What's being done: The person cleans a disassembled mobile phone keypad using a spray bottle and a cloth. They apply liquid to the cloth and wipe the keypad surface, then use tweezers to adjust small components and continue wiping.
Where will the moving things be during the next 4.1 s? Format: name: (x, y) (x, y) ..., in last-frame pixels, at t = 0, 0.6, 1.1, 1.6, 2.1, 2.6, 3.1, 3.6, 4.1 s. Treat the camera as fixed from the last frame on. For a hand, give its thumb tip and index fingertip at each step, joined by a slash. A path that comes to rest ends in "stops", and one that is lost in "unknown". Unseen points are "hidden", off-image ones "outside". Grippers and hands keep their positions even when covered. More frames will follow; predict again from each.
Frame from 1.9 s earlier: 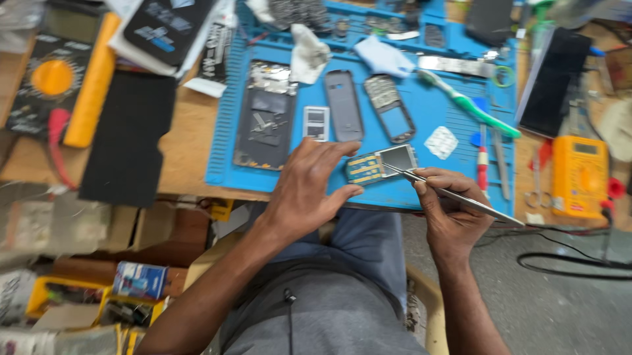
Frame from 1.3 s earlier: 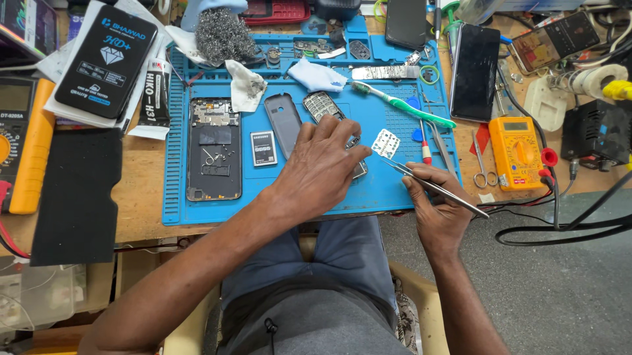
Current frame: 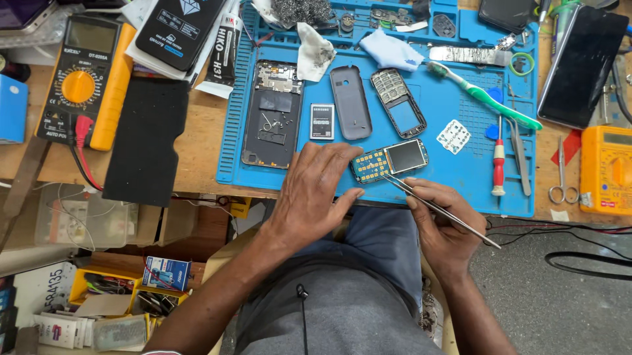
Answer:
long metal tweezers: (441, 211) (435, 210) (496, 196) (515, 186) (521, 184) (437, 202) (429, 199) (478, 195) (444, 202)
right hand: (411, 199)/(418, 190) (407, 198)/(412, 192) (467, 181)/(475, 173) (480, 174)/(492, 164) (484, 175)/(493, 165) (405, 192)/(411, 181) (405, 189)/(410, 182) (449, 181)/(457, 175) (415, 194)/(420, 183)

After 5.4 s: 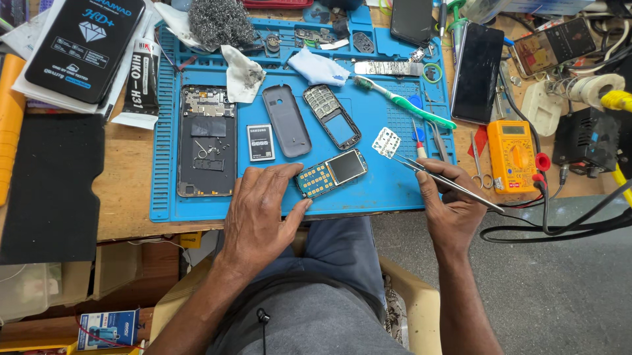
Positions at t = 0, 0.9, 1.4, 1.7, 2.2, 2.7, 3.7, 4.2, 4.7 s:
phone circuit board with screen and keypad: (331, 174) (329, 193) (304, 200) stops
long metal tweezers: (446, 181) (421, 168) stops
light blue cloth: (319, 67) (319, 67) (309, 72) (328, 28) (354, 165) (291, 244) (297, 197) (325, 191) (300, 212)
left hand: (307, 204)/(297, 166) (308, 215)/(297, 178) (227, 205)/(210, 193) (244, 199)/(231, 188) (327, 173)/(323, 140) (268, 242)/(260, 221) (119, 206)/(108, 182) outside unknown
right hand: (419, 174)/(428, 163) (419, 165)/(432, 149) (330, 91)/(333, 82) (346, 40)/(349, 36) (378, 148)/(367, 142) (315, 223)/(302, 184) (319, 162)/(307, 179) (312, 188)/(308, 183) (292, 209)/(287, 190)

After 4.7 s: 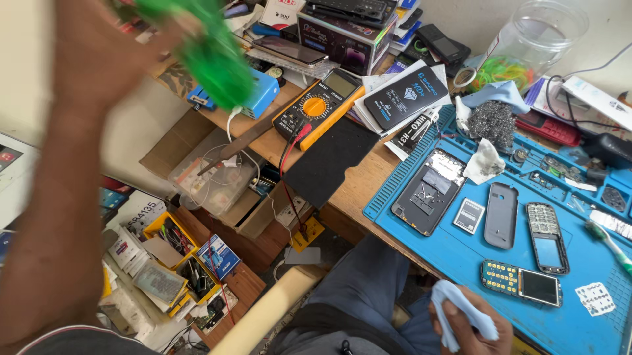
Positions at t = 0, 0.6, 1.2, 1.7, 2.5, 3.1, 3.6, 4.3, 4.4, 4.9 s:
phone circuit board with screen and keypad: (520, 283) (520, 283) (520, 283) (520, 283) (520, 283) (533, 294) (518, 277) (558, 287) (555, 285) (554, 290)
light blue cloth: (460, 312) (403, 146) (363, 135) (366, 140) (543, 293) (517, 313) (520, 289) stops
green spray bottle: (229, 79) (361, 157) (345, 145) (349, 182) (352, 135) (369, 153) stops
right hand: (448, 304)/(449, 286) (407, 159)/(408, 119) (359, 132)/(361, 94) (366, 134)/(378, 95) (540, 304)/(535, 273) (493, 339)/(508, 302) (465, 320)/(498, 291) (464, 323)/(487, 284) stops

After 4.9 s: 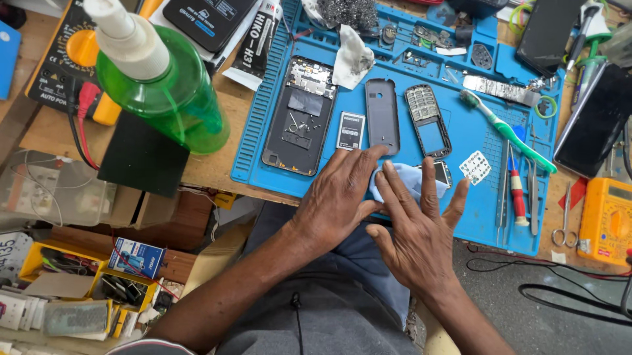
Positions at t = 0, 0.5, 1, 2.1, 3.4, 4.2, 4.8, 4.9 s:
phone circuit board with screen and keypad: (438, 175) (436, 178) (419, 181) (441, 188) (408, 179) (426, 173) stops
light blue cloth: (406, 183) (405, 186) (408, 200) (486, 225) (439, 235) (434, 194) stops
left hand: (381, 209)/(387, 149) (380, 210)/(386, 149) (375, 211)/(386, 154) (412, 205)/(427, 161) (354, 157)/(348, 162) (382, 137)/(431, 140) (376, 141)/(425, 138) (376, 141)/(425, 138)
right hand: (370, 232)/(385, 179) (373, 225)/(386, 179) (374, 239)/(391, 190) (506, 220)/(510, 212) (450, 224)/(449, 216) (425, 179)/(431, 174) stops

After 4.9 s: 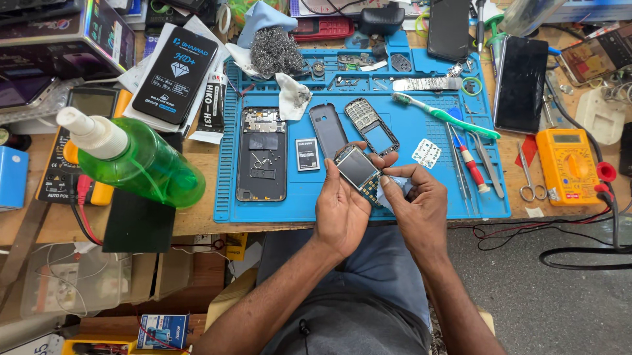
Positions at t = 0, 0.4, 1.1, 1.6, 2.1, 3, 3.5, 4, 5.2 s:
phone circuit board with screen and keypad: (360, 174) (358, 172) (352, 168) (344, 169) (348, 171) (356, 179) (361, 183) (365, 181) hidden
light blue cloth: (392, 191) (399, 201) (407, 192) (384, 196) (384, 186) (392, 186) (379, 178) (432, 146) (376, 159)
left hand: (323, 159)/(362, 146) (317, 156)/(354, 141) (309, 158)/(344, 136) (304, 159)/(342, 137) (308, 157)/(347, 135) (314, 160)/(356, 143) (335, 158)/(370, 146) (332, 152)/(377, 149) (341, 154)/(383, 152)
right hand: (381, 178)/(384, 177) (385, 190)/(382, 175) (403, 181)/(408, 168) (354, 244)/(361, 189) (358, 250)/(360, 183) (397, 188)/(400, 171) (361, 166)/(366, 133) (434, 125)/(433, 115) (339, 248)/(364, 167)

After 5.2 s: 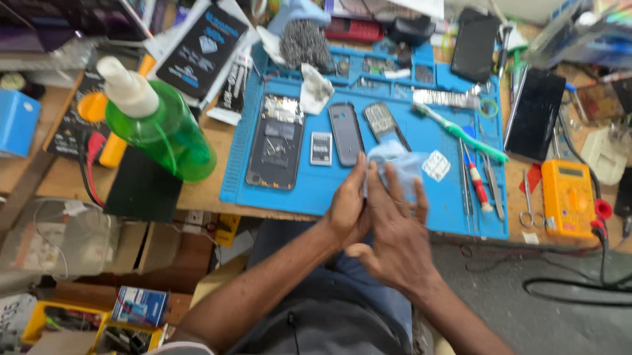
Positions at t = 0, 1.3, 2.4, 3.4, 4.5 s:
phone circuit board with screen and keypad: hidden (367, 176) (365, 183) (359, 182) (372, 205)
light blue cloth: (397, 168) (393, 198) (383, 213) (411, 204) (418, 207)
left hand: (359, 160)/(400, 164) (335, 160)/(373, 152) (332, 157)/(371, 150) (325, 159)/(354, 145) (366, 226)/(371, 184)
right hand: (351, 250)/(382, 175) (361, 245)/(376, 201) (382, 227)/(384, 216) (422, 206)/(425, 194) (415, 225)/(417, 210)

